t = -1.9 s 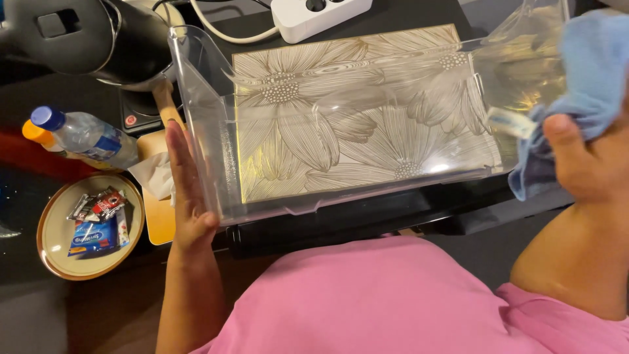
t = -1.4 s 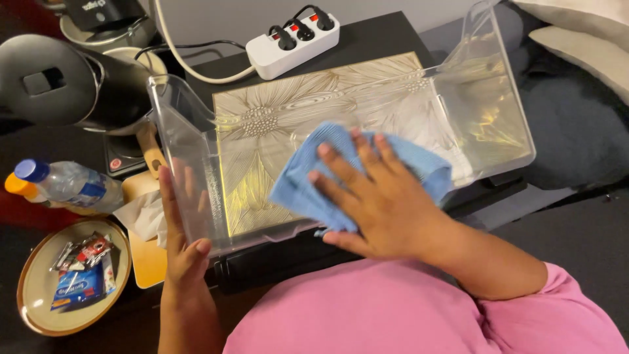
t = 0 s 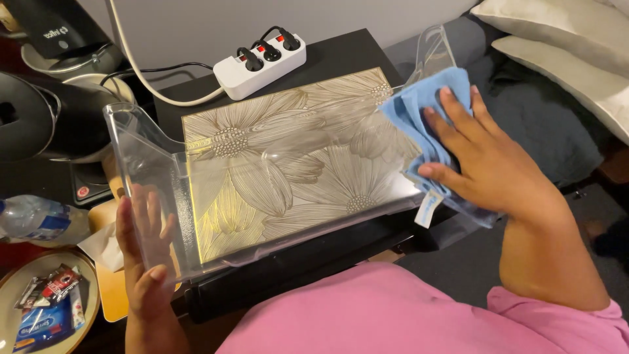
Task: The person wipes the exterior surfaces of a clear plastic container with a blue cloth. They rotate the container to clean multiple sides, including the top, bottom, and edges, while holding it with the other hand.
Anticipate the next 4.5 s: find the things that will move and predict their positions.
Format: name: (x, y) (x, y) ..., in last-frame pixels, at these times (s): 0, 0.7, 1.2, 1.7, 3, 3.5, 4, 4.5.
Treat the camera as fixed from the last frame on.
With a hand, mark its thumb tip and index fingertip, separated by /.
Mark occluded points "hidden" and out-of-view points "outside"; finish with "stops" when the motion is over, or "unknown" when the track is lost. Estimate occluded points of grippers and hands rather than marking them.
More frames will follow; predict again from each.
clear plastic container: (295, 162) (297, 167) (310, 165) (294, 168) (314, 167) (320, 163) (319, 162) (310, 164)
blue cloth: (440, 143) (451, 128) (412, 159) (294, 202) (174, 181) (203, 240) (178, 161) (257, 204)
left hand: (162, 268)/(124, 200) (162, 274)/(121, 209) (164, 270)/(123, 202) (194, 274)/(128, 204) (235, 274)/(179, 202) (236, 272)/(189, 207) (240, 272)/(161, 202) (220, 262)/(167, 221)
right hand: (425, 172)/(428, 113) (445, 151)/(444, 93) (381, 220)/(382, 148) (273, 251)/(250, 201) (136, 220)/(109, 174) (192, 298)/(142, 258) (132, 185)/(119, 134) (245, 247)/(212, 202)

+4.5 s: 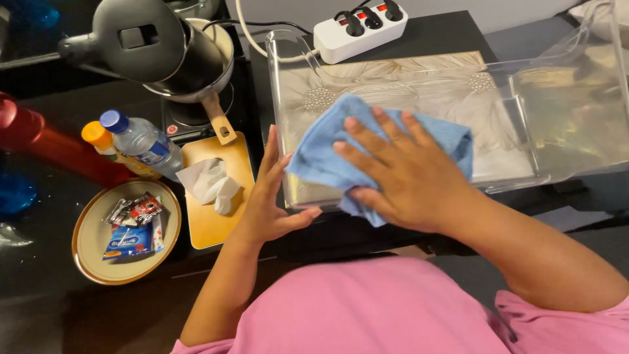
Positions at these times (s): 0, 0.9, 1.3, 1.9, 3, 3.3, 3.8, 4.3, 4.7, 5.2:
clear plastic container: (442, 123) (432, 123) (424, 124) (426, 132) (437, 132) (439, 129) (439, 131) (432, 134) (428, 135) (441, 132)
blue cloth: (378, 155) (426, 132) (588, 119) (370, 180) (332, 184) (360, 184) (500, 150) (459, 163) (591, 133) (497, 163)
left hand: (319, 209)/(292, 156) (324, 216)/(305, 170) (308, 234)/(307, 173) (316, 222)/(300, 168) (318, 220)/(271, 141) (316, 224)/(280, 142) (322, 217)/(284, 144) (313, 222)/(284, 145) (314, 224)/(286, 146) (311, 206)/(283, 145)
right hand: (353, 196)/(338, 145) (388, 144)/(388, 95) (599, 97)/(624, 84) (344, 230)/(340, 181) (309, 216)/(287, 192) (349, 210)/(317, 201) (459, 200)/(469, 145) (424, 208)/(428, 157) (600, 158)/(583, 125) (465, 203)/(461, 154)

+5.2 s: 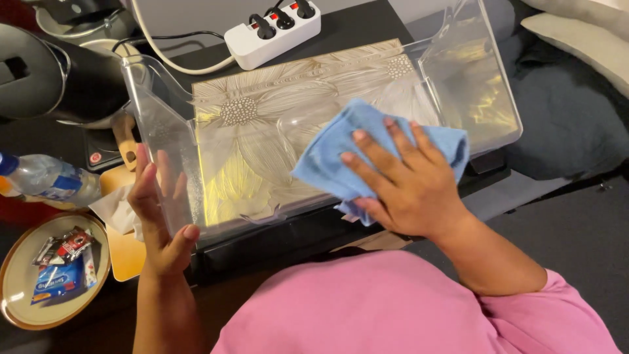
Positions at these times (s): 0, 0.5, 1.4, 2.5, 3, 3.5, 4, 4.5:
clear plastic container: (329, 133) (323, 125) (318, 118) (316, 129) (338, 116) (366, 111) (374, 111) (371, 107)
blue cloth: (378, 159) (485, 104) (278, 183) (446, 119) (481, 118) (486, 30) (469, 41) (456, 61)
left hand: (195, 228)/(153, 169) (194, 227)/(158, 161) (207, 240)/(143, 162) (212, 246)/(153, 163) (441, 183)/(426, 126) (429, 159)/(423, 131) (421, 159)/(424, 127) (423, 154)/(426, 122)
right hand: (354, 204)/(344, 154) (483, 110)/(486, 74) (254, 236)/(221, 203) (431, 132)/(429, 96) (493, 140)/(473, 114) (502, 39)/outside (508, 34)/outside (462, 74)/(443, 29)

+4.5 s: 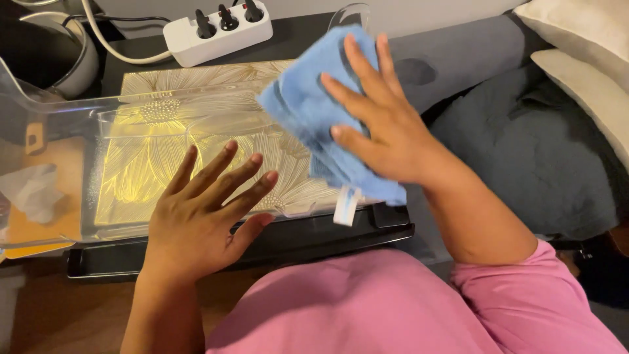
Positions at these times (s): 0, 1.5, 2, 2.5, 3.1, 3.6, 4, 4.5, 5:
clear plastic container: (206, 152) (191, 157) (169, 161) (163, 163) (162, 169) (143, 177) (134, 172) (170, 158) (152, 164)
blue cloth: (332, 113) (343, 82) (261, 148) (309, 148) (228, 179) (127, 209) (232, 175) (46, 188) (57, 222)
left hand: (270, 210)/(276, 176) (57, 238)/(32, 212) (21, 253)/outside (30, 244)/(8, 205) (75, 251)/outside (73, 249)/outside (68, 254)/outside (110, 241)/(43, 176) (82, 237)/(16, 170)
right hand: (334, 130)/(324, 75) (323, 62)/(337, 18) (221, 173)/(237, 109) (271, 149)/(299, 99) (190, 195)/(232, 135) (109, 238)/(94, 191) (213, 178)/(225, 134) outside (39, 257)/(12, 215)

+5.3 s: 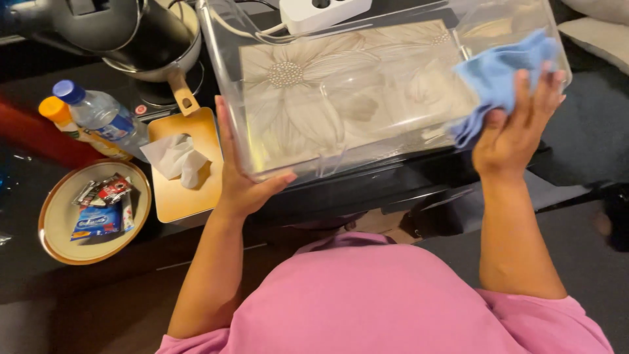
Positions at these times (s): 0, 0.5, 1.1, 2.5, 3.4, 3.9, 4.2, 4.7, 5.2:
clear plastic container: (378, 79) (379, 83) (409, 86) (416, 58) (417, 58) (435, 59) (439, 63) (435, 63) (440, 55)
blue cloth: (503, 84) (523, 94) (581, 50) (508, 23) (348, 91) (315, 112) (300, 150) (289, 147) (293, 146)
left hand: (294, 175)/(219, 106) (275, 184)/(257, 143) (252, 174)/(231, 115) (238, 95)/(219, 28) (240, 103)/(225, 33) (203, 86)/(229, 45) (201, 86)/(231, 49) (193, 76)/(231, 50) (187, 66)/(228, 42)
right hand: (500, 114)/(525, 71) (537, 91)/(530, 65) (599, 37)/(605, 18) (489, 44)/outside (296, 127)/(303, 35) (267, 157)/(267, 69) (266, 217)/(241, 155) (250, 211)/(222, 146) (258, 204)/(231, 145)

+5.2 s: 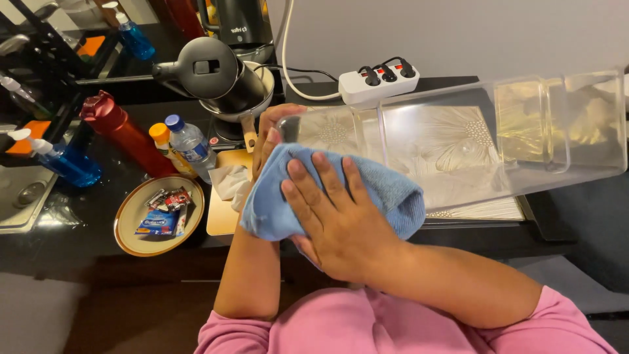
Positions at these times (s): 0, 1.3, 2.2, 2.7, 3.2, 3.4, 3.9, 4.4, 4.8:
blue cloth: (329, 193) (375, 182) (409, 170) (411, 162) (391, 197) (352, 198) (412, 155) (514, 125) (411, 151)
left hand: (270, 128)/(299, 114) (288, 141)/(295, 115) (283, 140)/(294, 115) (297, 149)/(296, 113) (285, 139)/(297, 114) (264, 131)/(299, 113) (280, 172)/(295, 116) (294, 156)/(293, 115) (296, 154)/(296, 117)
right hand: (292, 233)/(284, 184) (346, 209)/(347, 160) (382, 185)/(382, 139) (365, 188)/(384, 123) (362, 241)/(354, 196) (311, 241)/(299, 199) (384, 166)/(387, 110) (481, 115)/(515, 71) (372, 172)/(378, 117)

